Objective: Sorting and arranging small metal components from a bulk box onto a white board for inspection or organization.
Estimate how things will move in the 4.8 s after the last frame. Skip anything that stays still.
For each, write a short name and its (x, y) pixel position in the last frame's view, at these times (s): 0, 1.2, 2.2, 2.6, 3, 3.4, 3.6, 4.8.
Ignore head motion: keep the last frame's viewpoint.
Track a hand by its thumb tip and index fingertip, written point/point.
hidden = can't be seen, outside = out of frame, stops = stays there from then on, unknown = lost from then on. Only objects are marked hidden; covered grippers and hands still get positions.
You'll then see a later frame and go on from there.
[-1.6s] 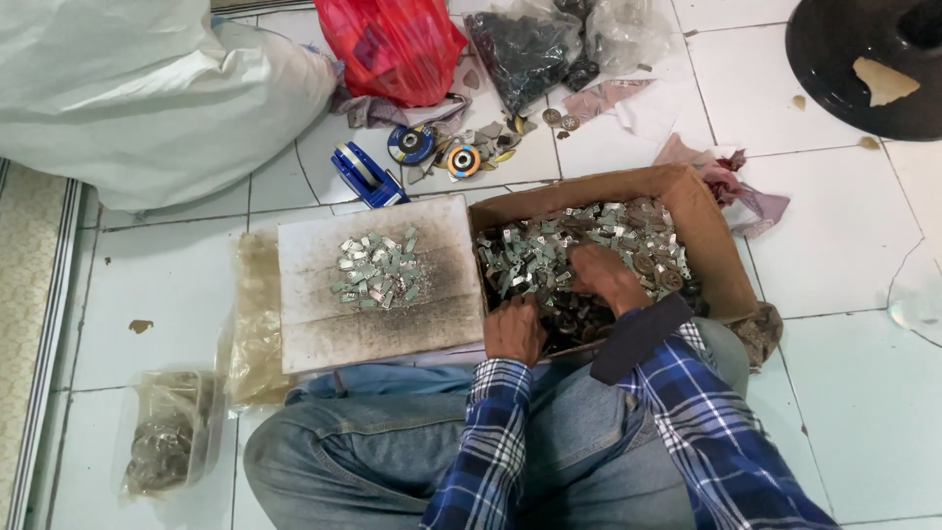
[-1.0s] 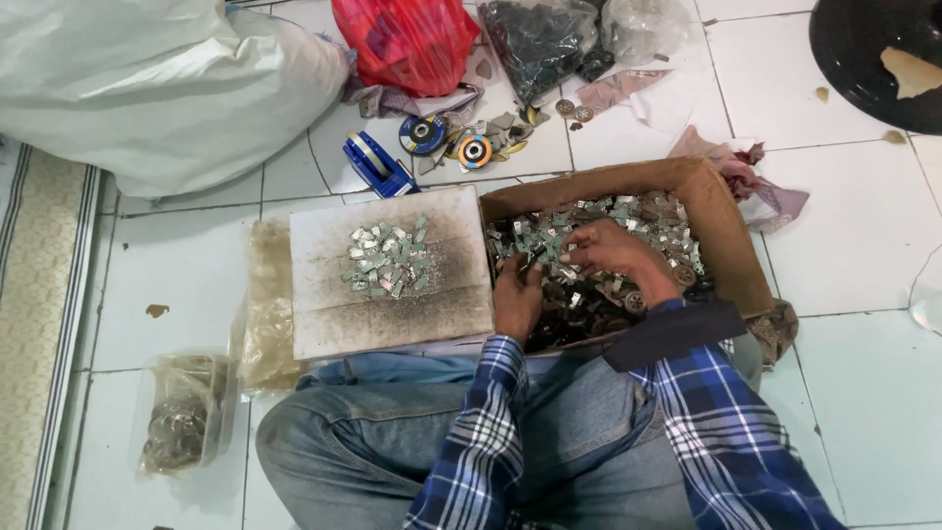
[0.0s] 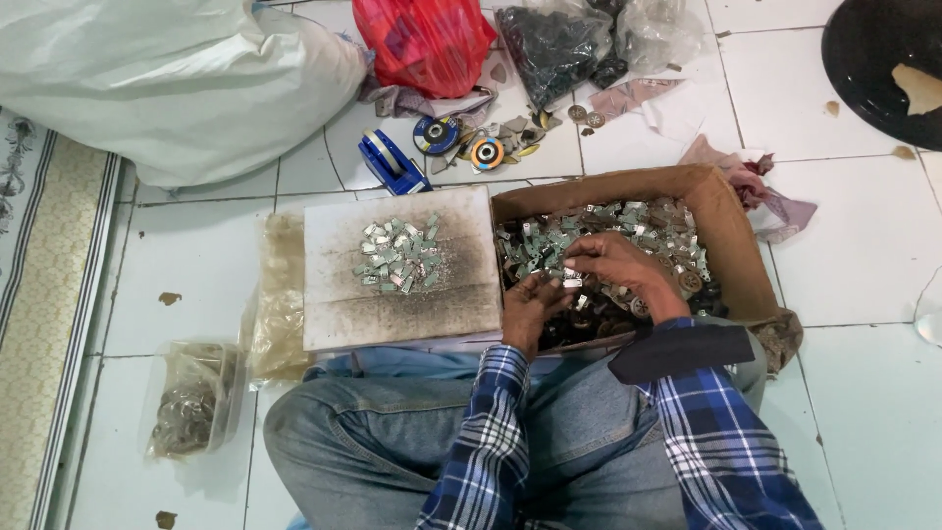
bunch of small silver metal plates: (568, 280) (556, 276) (546, 283) (545, 280) (543, 278) (539, 283) (552, 280) (563, 283)
right hand: (568, 265)/(565, 260) (562, 268)/(557, 266) (583, 252)/(581, 235) (559, 261)/(565, 239) (572, 243)/(561, 247) (571, 267)/(580, 264) (568, 274)/(575, 272) (566, 274)/(556, 252)

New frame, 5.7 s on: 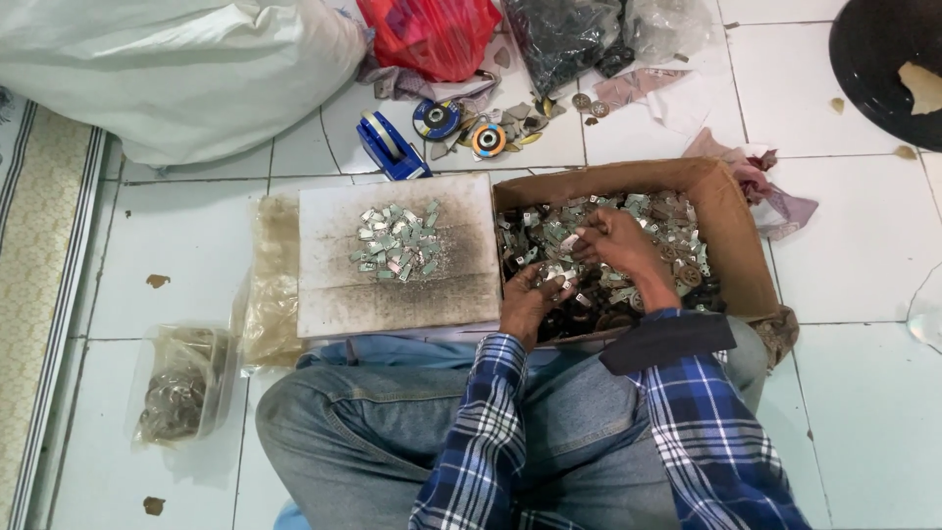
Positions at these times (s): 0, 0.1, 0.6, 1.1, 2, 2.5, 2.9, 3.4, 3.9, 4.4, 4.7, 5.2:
bunch of small silver metal plates: (556, 275) (559, 276) (555, 279) (556, 273) (557, 276) (566, 268) (487, 269) hidden hidden hidden hidden hidden
left hand: (562, 280)/(555, 264) (557, 275)/(555, 263) (543, 273)/(552, 259) (544, 268)/(550, 258) (531, 257)/(550, 256) (560, 275)/(558, 262) (484, 281)/(478, 253) (406, 305)/(382, 270) (416, 313)/(407, 279) (519, 295)/(528, 263) (537, 308)/(538, 286) (526, 304)/(530, 283)
right hand: (575, 232)/(579, 230) (577, 233)/(576, 229) (563, 268)/(562, 253) (565, 263)/(566, 249) (568, 266)/(564, 245) (571, 261)/(568, 248) (493, 258)/(494, 240) (419, 286)/(420, 256) (410, 297)/(410, 284) (562, 238)/(559, 229) (549, 265)/(542, 252) (558, 276)/(542, 267)

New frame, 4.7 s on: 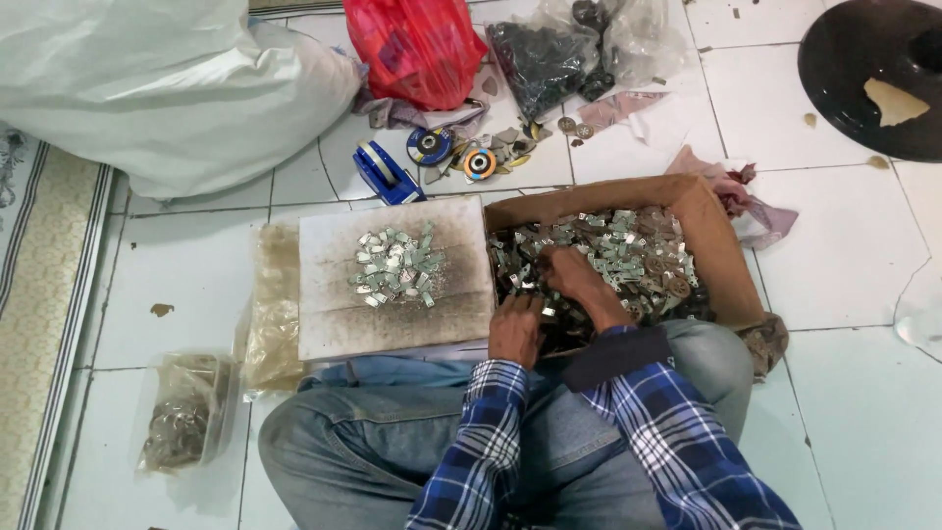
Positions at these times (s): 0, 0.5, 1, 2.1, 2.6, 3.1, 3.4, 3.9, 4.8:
bunch of small silver metal plates: hidden (525, 287) (537, 284) (532, 278) (537, 278) (528, 291) (542, 285) (547, 286) (388, 293)
left hand: (540, 323)/(541, 301) (530, 319)/(533, 298) (537, 290)/(533, 281) (525, 277)/(527, 274) (536, 281)/(534, 278) (528, 283)/(528, 281) (536, 280)/(535, 277) (538, 285)/(535, 276) (390, 302)/(389, 281)
right hand: (550, 280)/(543, 268) (559, 291)/(543, 283) (539, 281)/(541, 272) (568, 293)/(561, 274) (562, 288)/(561, 274) (570, 266)/(570, 259) (559, 277)/(555, 269) (554, 275)/(551, 266) (465, 277)/(450, 261)

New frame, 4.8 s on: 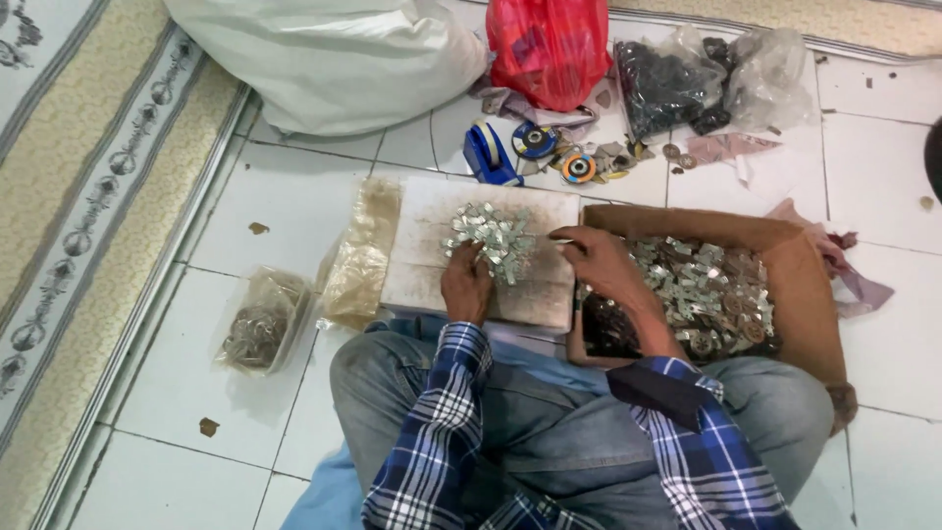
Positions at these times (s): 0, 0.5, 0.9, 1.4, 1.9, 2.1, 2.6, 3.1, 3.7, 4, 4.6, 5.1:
left hand: (482, 263)/(484, 245) (594, 303)/(603, 292) (592, 302)/(603, 296) (592, 301)/(603, 296) (607, 316)/(610, 314) (605, 315)/(606, 313) (605, 312)/(606, 283) (603, 305)/(605, 275) (597, 260)/(597, 262) (597, 260)/(598, 259) (610, 264)/(601, 261) (609, 265)/(602, 264)
right hand: (566, 254)/(552, 236) (624, 297)/(625, 286) (628, 287)/(628, 272) (604, 283)/(595, 271) (622, 273)/(625, 265) (616, 264)/(626, 248) (613, 266)/(623, 248) (619, 282)/(613, 269) (619, 272)/(622, 265) (631, 263)/(637, 257) (633, 259)/(640, 261) (608, 248)/(614, 228)

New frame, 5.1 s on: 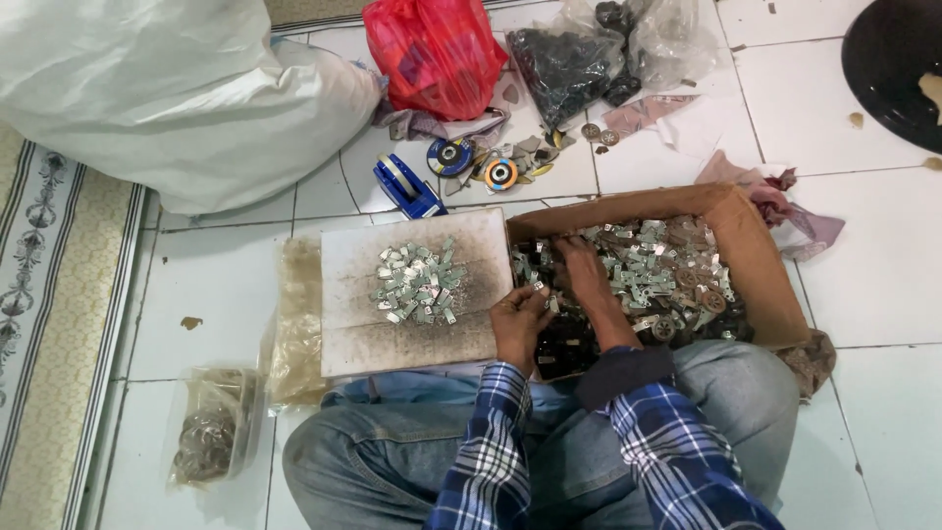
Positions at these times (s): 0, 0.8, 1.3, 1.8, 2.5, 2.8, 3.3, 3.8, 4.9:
bunch of small silver metal plates: (546, 300) (543, 297) (545, 297) (544, 296) (541, 295) (541, 297) (541, 295) (542, 296) (420, 277)
left hand: (545, 290)/(540, 288) (540, 288)/(536, 286) (541, 285)/(536, 285) (539, 287)/(534, 286) (536, 288)/(531, 285) (542, 287)/(537, 286) (540, 286)/(535, 286) (537, 288)/(533, 286) (419, 284)/(425, 272)
right hand: (551, 262)/(553, 239) (565, 264)/(567, 254) (553, 289)/(546, 285) (549, 284)/(544, 293) (550, 291)/(548, 284) (548, 292)/(544, 286) (548, 289)/(548, 289) (556, 286)/(550, 277) (458, 281)/(449, 271)

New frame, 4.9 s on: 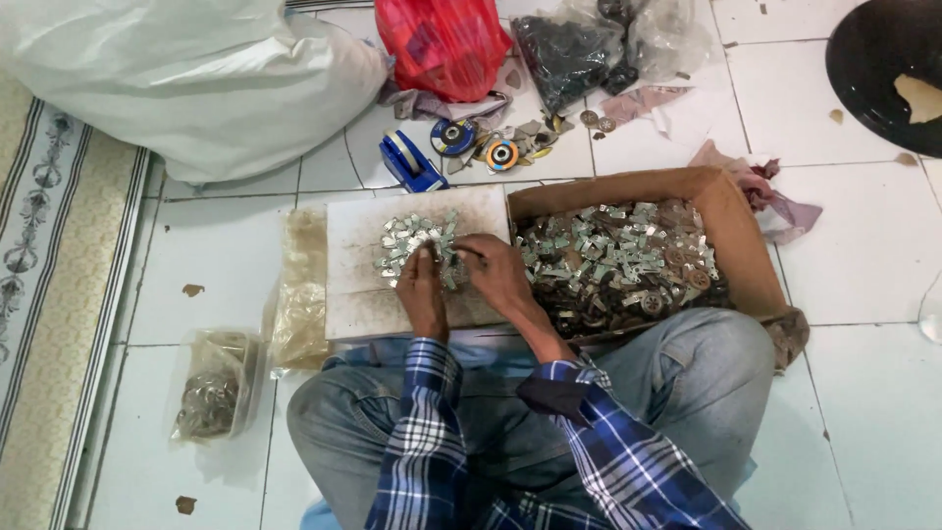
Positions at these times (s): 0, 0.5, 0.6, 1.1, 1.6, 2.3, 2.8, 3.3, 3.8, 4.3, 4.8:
left hand: (425, 251)/(430, 241) (523, 257)/(527, 241) (566, 273)/(576, 259) (570, 312)/(571, 296) (569, 310)/(569, 321) (571, 313)/(571, 298) (570, 256)/(569, 257) (561, 268)/(566, 259) (571, 269)/(565, 263) (557, 259)/(561, 257) (571, 268)/(569, 260)
right hand: (463, 248)/(453, 238) (631, 259)/(629, 258) (617, 253)/(613, 238) (602, 264)/(589, 238) (608, 282)/(600, 257) (605, 268)/(604, 268) (582, 265)/(583, 249) (586, 258)/(588, 249) (587, 249)/(585, 252) (584, 259)/(589, 250) (581, 265)/(587, 253)

